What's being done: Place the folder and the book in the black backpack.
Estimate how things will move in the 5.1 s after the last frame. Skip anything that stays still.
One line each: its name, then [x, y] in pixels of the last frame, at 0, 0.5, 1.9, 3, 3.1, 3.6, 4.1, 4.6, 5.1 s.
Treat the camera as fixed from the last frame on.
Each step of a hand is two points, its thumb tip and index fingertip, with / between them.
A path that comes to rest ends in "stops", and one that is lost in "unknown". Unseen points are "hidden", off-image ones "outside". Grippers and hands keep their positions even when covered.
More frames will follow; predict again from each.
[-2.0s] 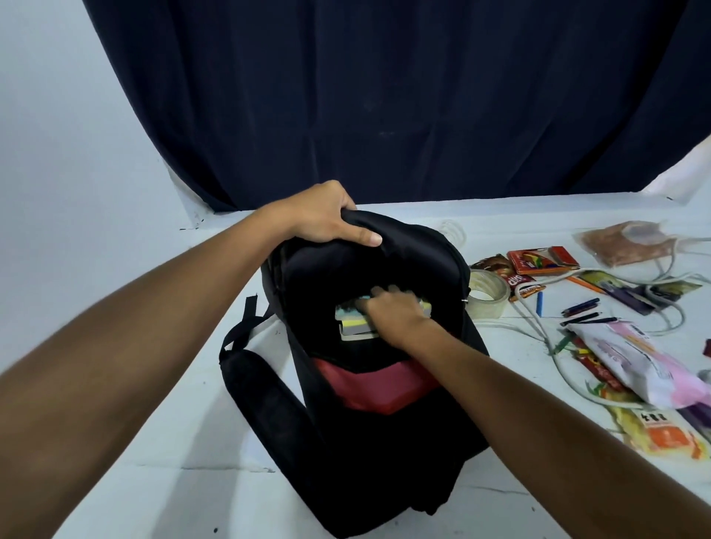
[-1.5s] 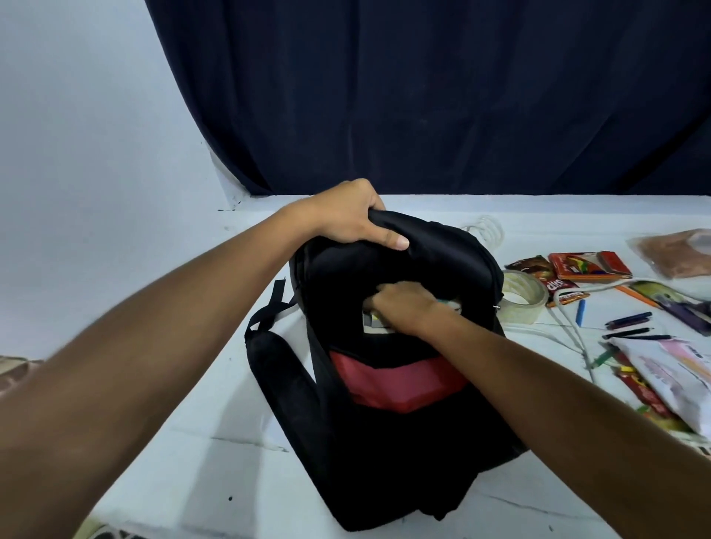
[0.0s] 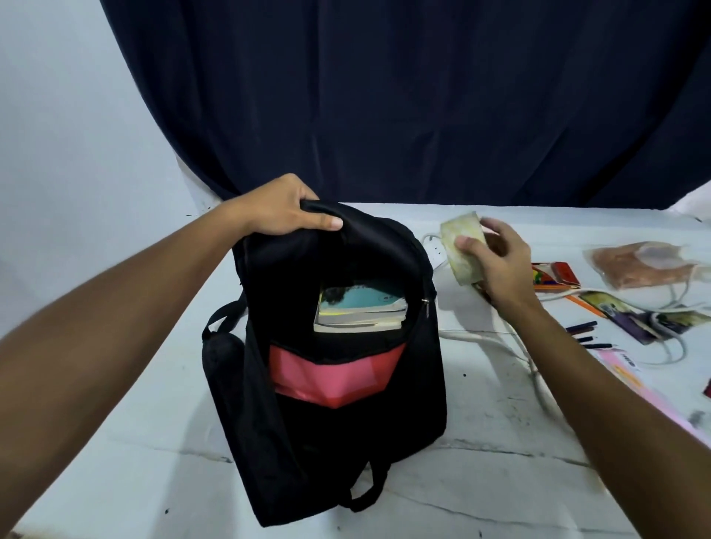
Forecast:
black backpack: [333, 380] [325, 379] [330, 321] [309, 352] [311, 359] [313, 375] [335, 370] [352, 373] [352, 371]
roll of clear tape: [464, 248] [303, 318] [291, 270] [275, 273] stops
pink and white soft packet: [639, 383] [639, 383] [639, 383] [639, 383] [639, 383] [639, 383] [639, 383] [634, 397] [597, 356]
left hand: [341, 223]/[322, 230] [350, 215]/[328, 220] [329, 140]/[315, 142] [311, 185]/[302, 191] [312, 188]/[306, 192] [296, 219]/[275, 228] [357, 233]/[332, 245] [351, 245]/[330, 263] [348, 243]/[332, 254]
right hand: [458, 239]/[470, 223] [286, 317]/[294, 282] [302, 286]/[299, 279] [374, 274]/[404, 222] [377, 320]/[406, 258] [389, 308]/[376, 302] [430, 305]/[429, 298] [572, 382]/[597, 351] [583, 381]/[535, 320]

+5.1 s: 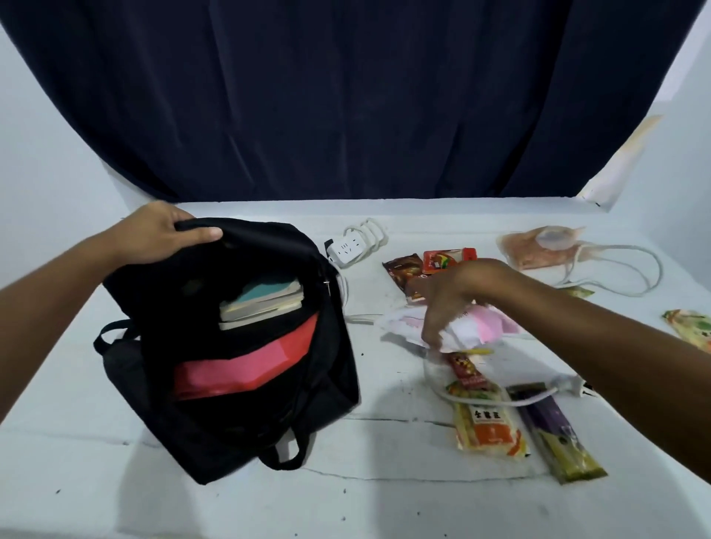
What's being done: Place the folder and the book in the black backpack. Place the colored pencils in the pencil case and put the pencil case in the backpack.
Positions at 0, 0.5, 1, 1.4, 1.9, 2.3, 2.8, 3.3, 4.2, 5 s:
black backpack: [233, 351] [192, 327] [166, 307] [170, 288] [168, 283] [178, 303] [200, 342] [249, 347] [264, 324] [306, 257]
pink and white soft packet: [455, 327] [257, 295] [265, 281] [271, 258] [267, 251] hidden hidden hidden hidden hidden
left hand: [224, 234]/[212, 244] [209, 179]/[186, 192] [210, 168]/[192, 180] [208, 152]/[184, 169] [206, 151]/[190, 166] [206, 207]/[182, 211] [212, 298]/[218, 311] [238, 382]/[189, 352] [314, 302]/[304, 284] [438, 266]/[443, 256]
right hand: [432, 348]/[412, 299] [215, 307]/[229, 269] [211, 296]/[231, 262] [230, 270]/[245, 246] [226, 260]/[253, 239] [224, 294]/[198, 302] [293, 276]/[295, 293] [311, 345]/[333, 303] [415, 289]/[410, 284] [478, 252]/[480, 259]

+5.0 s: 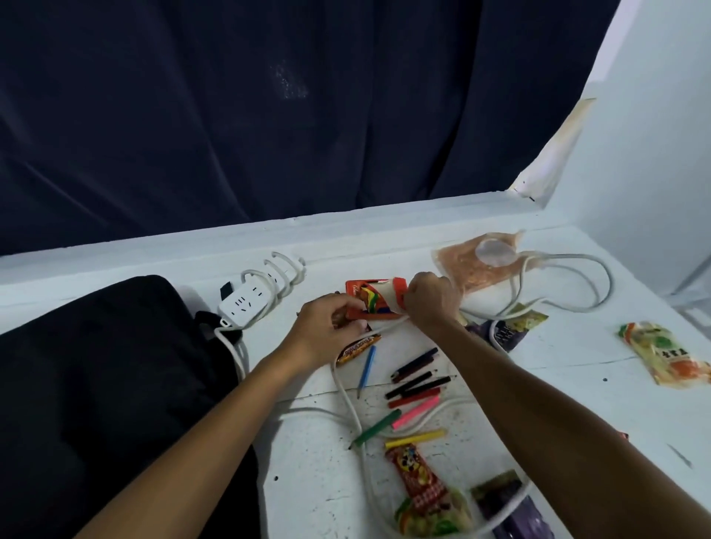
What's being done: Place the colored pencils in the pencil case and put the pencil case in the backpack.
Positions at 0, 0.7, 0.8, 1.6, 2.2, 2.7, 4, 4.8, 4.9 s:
red colour pencil box: [375, 299] [371, 271] [375, 295] [311, 413] [313, 424] [314, 426] stops
light blue pencil: [366, 370] [366, 370] [366, 370] [352, 375] [339, 378] [346, 401] hidden [342, 396] [342, 397]
green pencil: [375, 428] [375, 428] [375, 428] [375, 428] [375, 428] [375, 428] [333, 396] stops
left hand: [363, 323]/[368, 307] [365, 286]/[367, 243] [385, 309]/[385, 244] [316, 417]/[297, 351] [318, 427]/[297, 359] [314, 431]/[296, 364] [287, 396]/[286, 369] [295, 400]/[293, 371] [295, 401]/[293, 371]
right hand: [411, 283]/[414, 290] [401, 228]/[395, 238] [402, 231]/[395, 244] [374, 377]/[370, 373] [333, 368]/[338, 363] [345, 390]/[347, 361] [319, 405]/[330, 369] [431, 455]/[429, 434] [429, 444]/[429, 430]

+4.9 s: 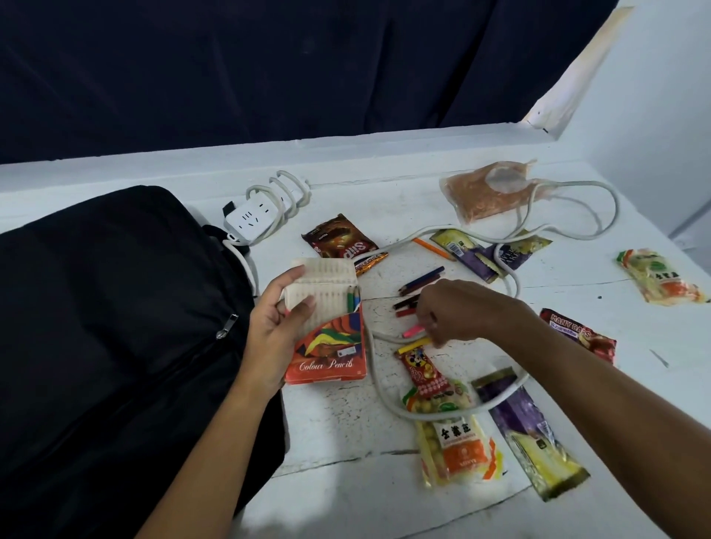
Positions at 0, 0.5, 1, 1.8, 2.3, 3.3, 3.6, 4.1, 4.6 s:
yellow pencil: [413, 346] [409, 344] [408, 347] [353, 289] [347, 302] [347, 305] [350, 308] hidden hidden
pink pencil: [413, 331] [413, 331] [413, 331] [413, 331] [413, 331] [392, 298] [333, 294] [342, 292] [340, 301]
left hand: [313, 300]/[309, 273] [316, 299]/[311, 273] [319, 295]/[312, 272] [307, 294]/[317, 276] [307, 285]/[310, 271] [304, 293]/[312, 275] [298, 282]/[315, 273] [301, 278]/[315, 273] [301, 277]/[314, 275]
right hand: [435, 346]/[435, 334] [430, 341]/[432, 341] [425, 351]/[420, 340] [345, 289]/[345, 282] [339, 313]/[352, 275] [397, 290]/[391, 295] [346, 285]/[337, 288] [360, 314]/[336, 305] [358, 320]/[341, 308]

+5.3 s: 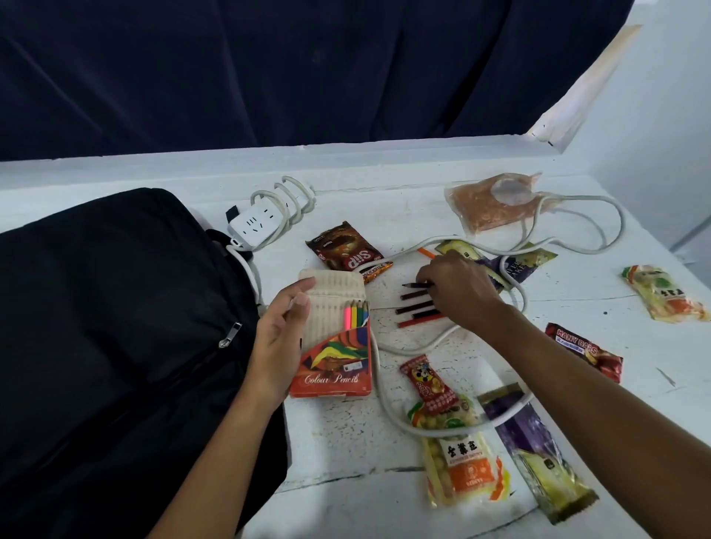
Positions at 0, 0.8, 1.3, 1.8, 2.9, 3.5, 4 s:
navy blue pencil: [419, 284] [339, 305] [338, 314] [338, 314] [338, 317] [340, 316] hidden
brown pencil: [414, 295] [414, 295] [397, 281] [384, 272] [323, 320] [329, 317] hidden
dark purple pencil: [414, 308] [414, 308] [414, 308] [414, 308] hidden [375, 283] [323, 312]
left hand: [311, 295]/[319, 285] [306, 288]/[318, 280] [306, 290]/[316, 283] [306, 292]/[318, 283] [300, 287]/[322, 281] [293, 291]/[319, 285] [283, 291]/[315, 283]
right hand: [440, 281]/[420, 278] [328, 322]/[351, 284] [404, 276]/[395, 262] [408, 278]/[399, 276] [392, 305]/[371, 295] [405, 285]/[387, 277] [341, 316]/[325, 317]

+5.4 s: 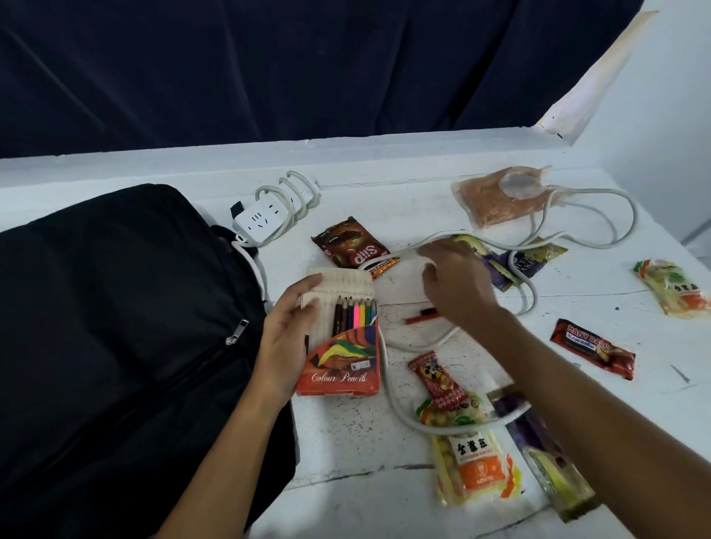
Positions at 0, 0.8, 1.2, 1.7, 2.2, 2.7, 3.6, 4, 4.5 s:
orange pencil: hidden [383, 257] [334, 301] [330, 317] [330, 320] [332, 320] hidden hidden [333, 320]
black pencil: [429, 311] [429, 311] [429, 311] [429, 311] [429, 310] [429, 310] [315, 329] [324, 316] [327, 321]
left hand: [313, 301]/[326, 282] [335, 328]/[330, 282] [307, 295]/[326, 279] [287, 285]/[322, 278] [290, 285]/[323, 281] [293, 282]/[326, 281] [276, 283]/[323, 284] [275, 286]/[323, 283] [312, 300]/[328, 284]
right hand: [435, 265]/[419, 247] [399, 257]/[388, 252] [347, 289]/[330, 295] [357, 325]/[327, 325] [417, 290]/[392, 281] [444, 299]/[420, 304] [336, 322]/[324, 328] [347, 335]/[322, 337] [380, 301]/[371, 302]

